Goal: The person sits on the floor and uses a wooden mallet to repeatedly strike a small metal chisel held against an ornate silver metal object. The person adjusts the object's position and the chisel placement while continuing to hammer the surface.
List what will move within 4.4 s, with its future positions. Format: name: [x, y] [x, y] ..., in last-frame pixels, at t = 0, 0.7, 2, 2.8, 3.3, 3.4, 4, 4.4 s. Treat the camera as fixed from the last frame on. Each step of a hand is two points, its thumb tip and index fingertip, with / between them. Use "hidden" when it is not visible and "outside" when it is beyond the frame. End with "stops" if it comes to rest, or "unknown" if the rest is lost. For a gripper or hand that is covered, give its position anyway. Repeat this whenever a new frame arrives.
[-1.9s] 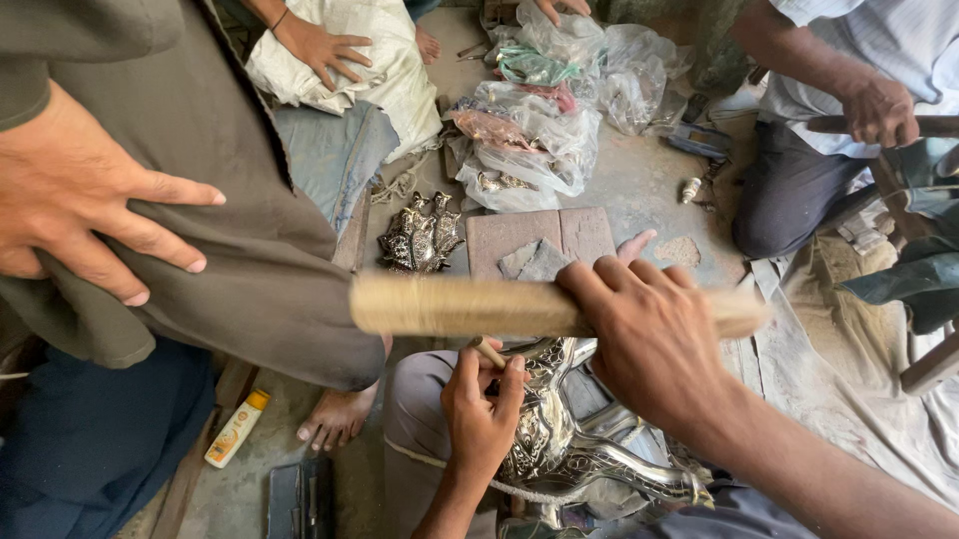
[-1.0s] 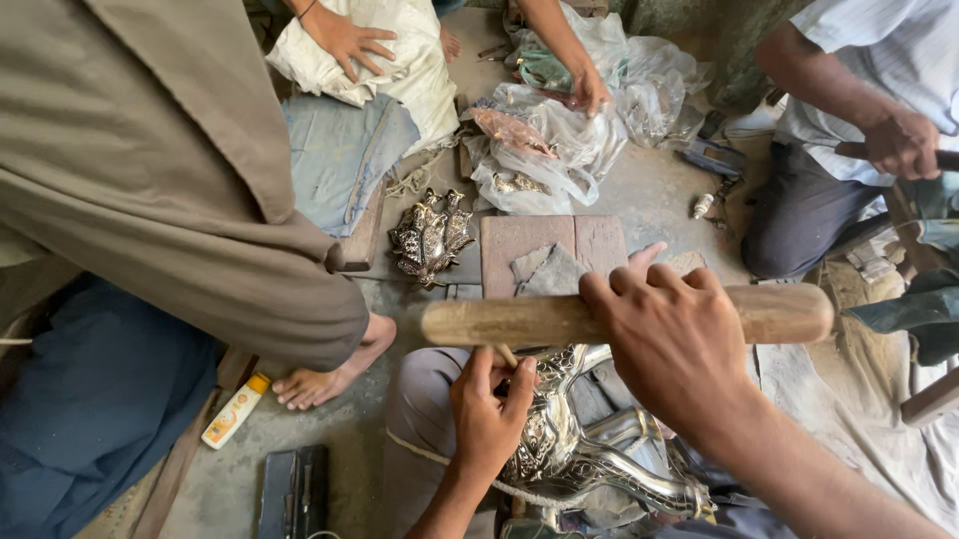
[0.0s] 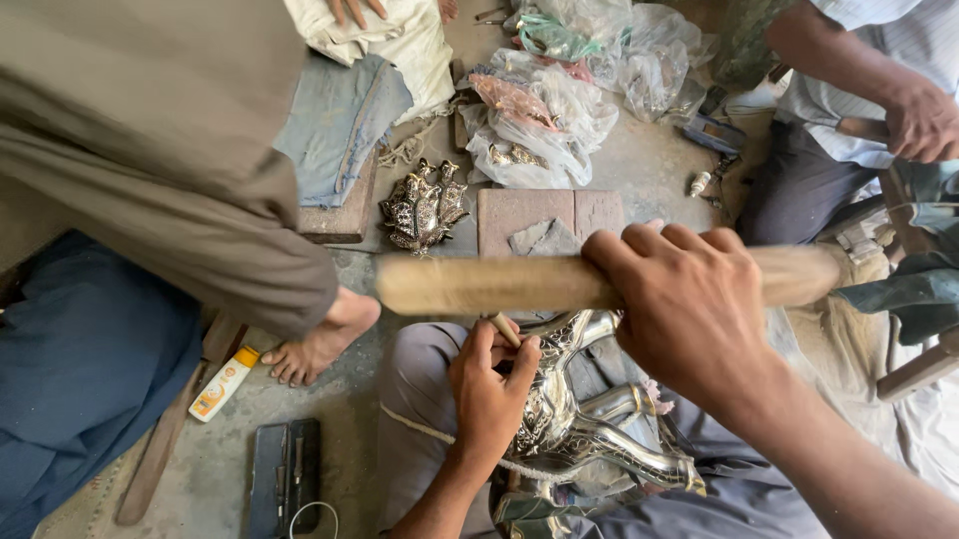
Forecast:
flat wooden mallet stick: [611, 281] [557, 303] [619, 314] [635, 322] [634, 303] [511, 301] [573, 313] [560, 327]
small chisel: [506, 331] [494, 344] [491, 349] [493, 352] [494, 354] [486, 351] [486, 360] [491, 364]
left hand: [534, 340]/[515, 336] [520, 346]/[504, 334] [515, 348]/[504, 354] [516, 350]/[504, 359] [518, 356]/[506, 362] [514, 356]/[501, 357] [512, 361]/[501, 355] [513, 364]/[507, 361]
right hand: [629, 292]/[602, 257] [608, 321]/[590, 260] [640, 321]/[586, 281] [616, 326]/[596, 292] [588, 298]/[571, 279] [576, 311]/[543, 266] [618, 325]/[574, 270] [607, 343]/[584, 303]

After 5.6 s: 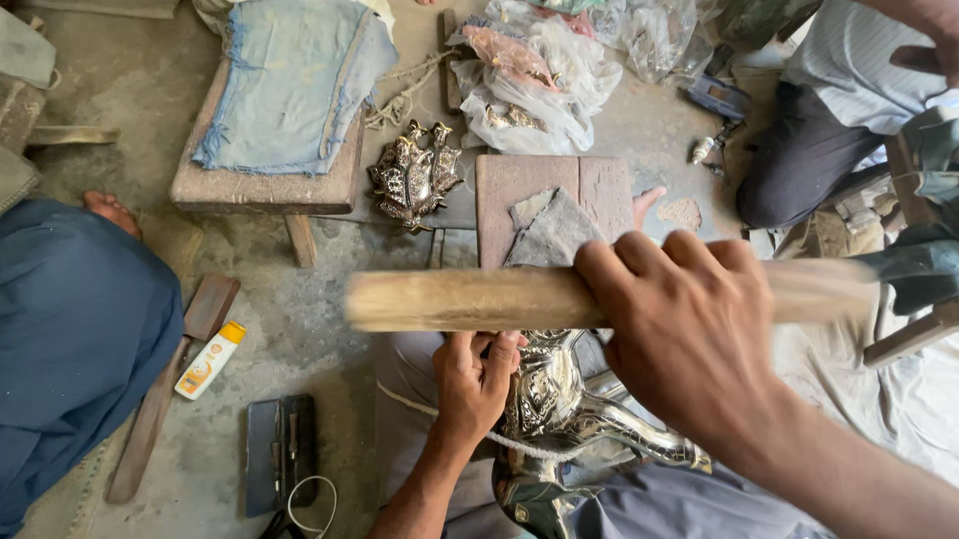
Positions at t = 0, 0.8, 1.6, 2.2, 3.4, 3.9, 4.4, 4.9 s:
flat wooden mallet stick: [607, 296] [539, 303] [563, 296] [519, 296] [479, 328] [569, 302] [583, 304] [493, 275]
left hand: [511, 332]/[506, 324] [495, 337]/[470, 325] [507, 337]/[492, 331] [508, 334]/[496, 334] [522, 346]/[503, 334] [526, 343]/[504, 337] [490, 341]/[464, 323] [513, 333]/[498, 327]
right hand: [623, 310]/[604, 269] [614, 323]/[586, 268] [597, 294]/[567, 264] [565, 291]/[543, 264] [566, 314]/[537, 282] [591, 293]/[567, 273] [627, 314]/[604, 260] [582, 265]/[532, 236]

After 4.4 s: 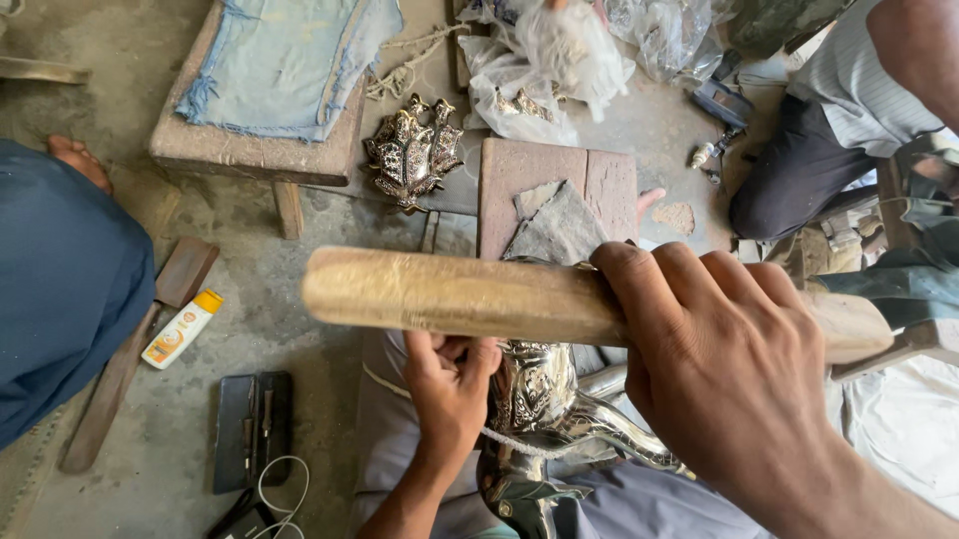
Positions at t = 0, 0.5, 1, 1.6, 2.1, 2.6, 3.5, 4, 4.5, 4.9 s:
flat wooden mallet stick: [592, 307] [501, 268] [640, 259] [640, 238] [663, 246] [655, 242] [556, 252] [599, 269] [592, 272] [587, 281]
small chisel: hidden [477, 324] [484, 326] [478, 318] [482, 321] [486, 321] [495, 324] [497, 327] hidden hidden
left hand: [484, 335]/[457, 313] [508, 328]/[492, 320] [509, 322]/[499, 326] [507, 320]/[496, 320] [510, 322]/[501, 328] [511, 321]/[506, 323] [518, 329]/[515, 328] [519, 333]/[515, 331] [509, 341]/[504, 318] [518, 339]/[520, 338]
right hand: [636, 321]/[620, 264] [595, 267]/[547, 231] [584, 271]/[572, 242] [582, 253]/[578, 227] [623, 243]/[632, 234] [633, 241]/[632, 224] [630, 249]/[605, 198] [649, 273]/[628, 239] [632, 276]/[605, 239] [648, 286]/[611, 237]

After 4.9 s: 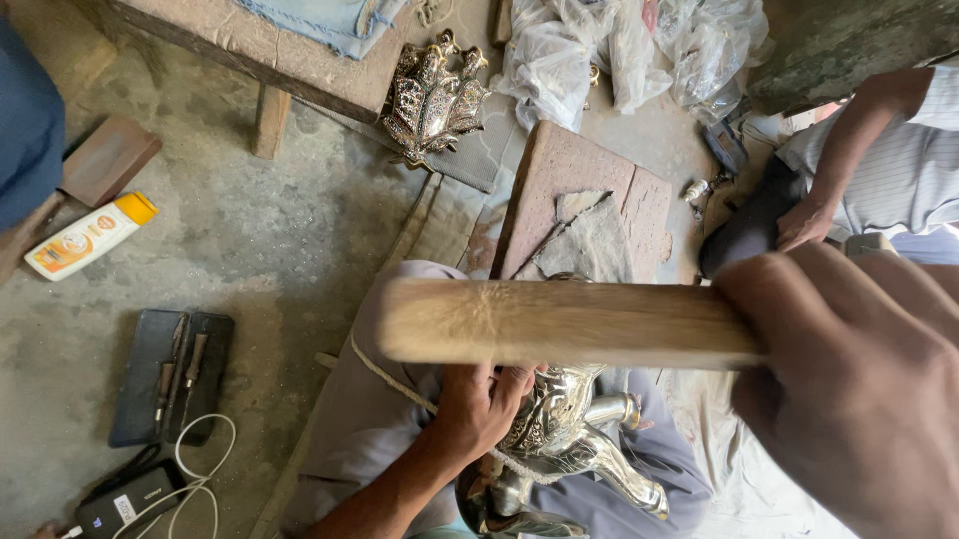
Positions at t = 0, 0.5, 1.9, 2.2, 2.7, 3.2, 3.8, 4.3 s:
flat wooden mallet stick: [674, 326] [708, 355] [739, 357] [816, 369] [720, 389] [756, 362] [753, 375] [695, 416]
small chisel: hidden hidden [602, 338] [598, 336] [600, 340] [593, 339] [600, 350] [572, 339]
left hand: [538, 352]/[536, 350] [534, 354]/[533, 342] [582, 369]/[606, 329] [575, 365]/[601, 328] [582, 371]/[607, 333] [569, 366]/[596, 331] [576, 374]/[606, 342] [557, 363]/[582, 339]
right hand: [742, 354]/[730, 293] [751, 388]/[736, 326] [723, 393]/[751, 371] [715, 396]/[742, 367] [706, 401]/[717, 357] [693, 391]/[720, 375] [689, 412]/[718, 376] [695, 437]/[706, 380]

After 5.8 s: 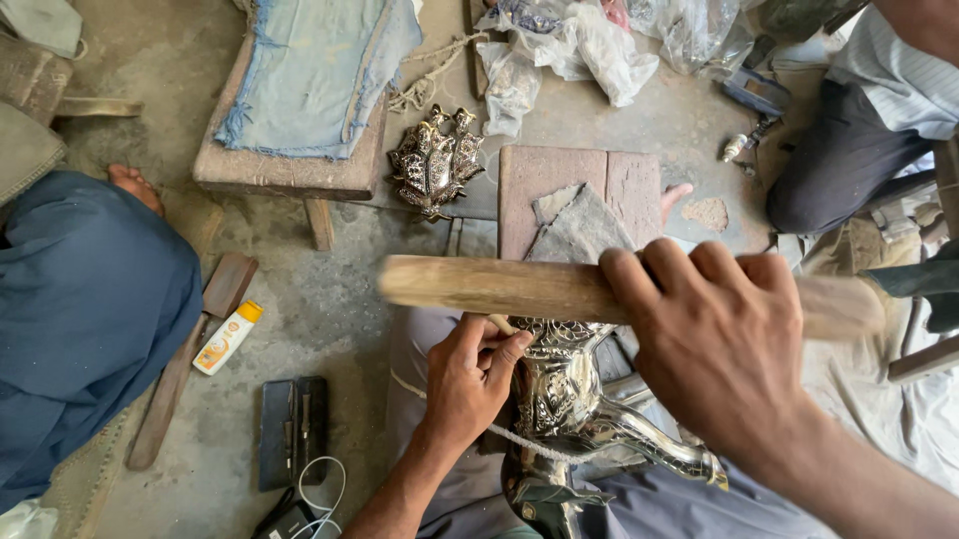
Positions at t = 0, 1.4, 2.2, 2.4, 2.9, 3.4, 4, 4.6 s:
flat wooden mallet stick: [629, 295] [620, 297] [732, 416] [773, 416] [693, 433] [698, 433] [697, 445] [745, 439]
small chisel: [503, 325] [498, 319] [591, 323] [588, 321] [585, 325] [588, 330] [593, 336] [596, 339]
left hand: [525, 333]/[510, 328] [521, 331]/[506, 323] [576, 351]/[592, 310] [576, 348]/[590, 312] [573, 348]/[591, 314] [571, 353]/[593, 321] [574, 354]/[594, 326] [569, 350]/[612, 331]
right hand: [645, 293]/[611, 251] [652, 309]/[631, 267] [692, 470]/[755, 425] [704, 452]/[757, 423] [697, 470]/[722, 418] [703, 482]/[734, 430] [708, 490]/[742, 451] [710, 467]/[764, 443]

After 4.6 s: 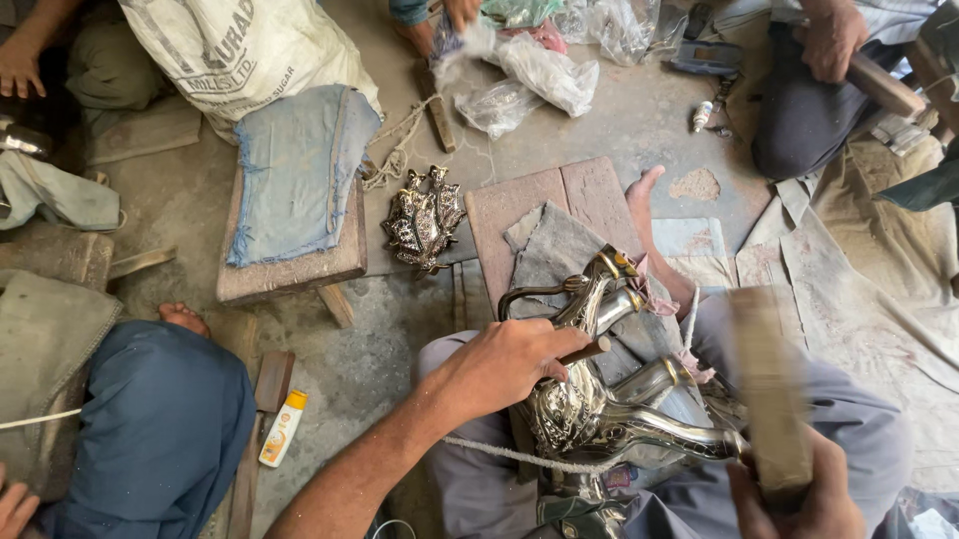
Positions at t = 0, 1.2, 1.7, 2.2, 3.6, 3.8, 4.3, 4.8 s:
flat wooden mallet stick: [775, 412] [731, 338] [732, 335] [751, 393] [745, 423] [738, 444] [716, 390] [713, 393]
small chisel: [584, 352] [544, 335] [543, 339] [545, 341] [570, 354] [566, 351] [475, 394] [464, 402]
left hand: [563, 368]/[596, 340] [547, 365]/[541, 328] [546, 365]/[542, 326] [546, 363]/[544, 329] [539, 366]/[569, 341] [528, 356]/[561, 342] [493, 416]/[479, 383] [490, 417]/[472, 404]
right hand: [746, 449]/[796, 411] [739, 395]/[759, 323] [741, 401]/[765, 326] [766, 428]/[754, 361] [763, 466]/[782, 407] [756, 474]/[753, 417] [682, 418]/[724, 382] [687, 434]/[735, 397]

